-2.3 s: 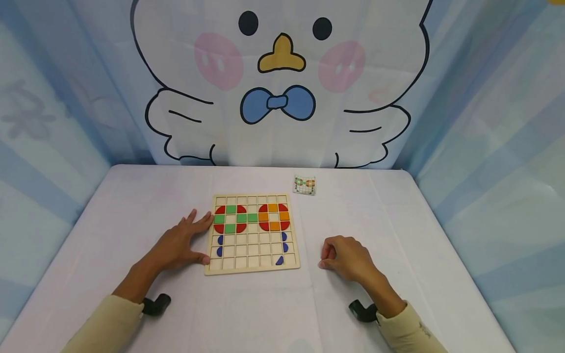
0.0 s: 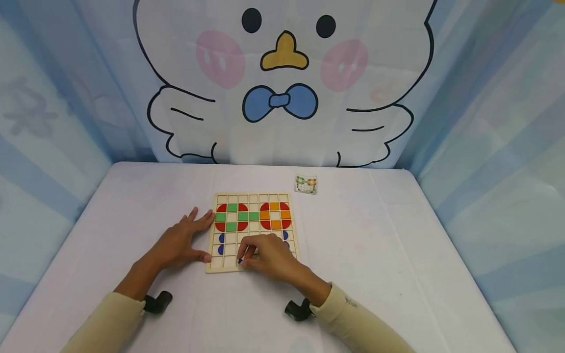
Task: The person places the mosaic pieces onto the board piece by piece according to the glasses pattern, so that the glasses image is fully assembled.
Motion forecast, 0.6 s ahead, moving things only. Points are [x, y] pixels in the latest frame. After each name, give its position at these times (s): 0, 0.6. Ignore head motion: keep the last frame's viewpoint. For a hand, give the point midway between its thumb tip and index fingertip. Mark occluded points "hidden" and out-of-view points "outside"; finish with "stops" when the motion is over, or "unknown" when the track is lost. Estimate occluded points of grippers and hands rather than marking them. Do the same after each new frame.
small blue mosaic piece: [240, 261] [224, 259]
right hand: [242, 261] [226, 260]

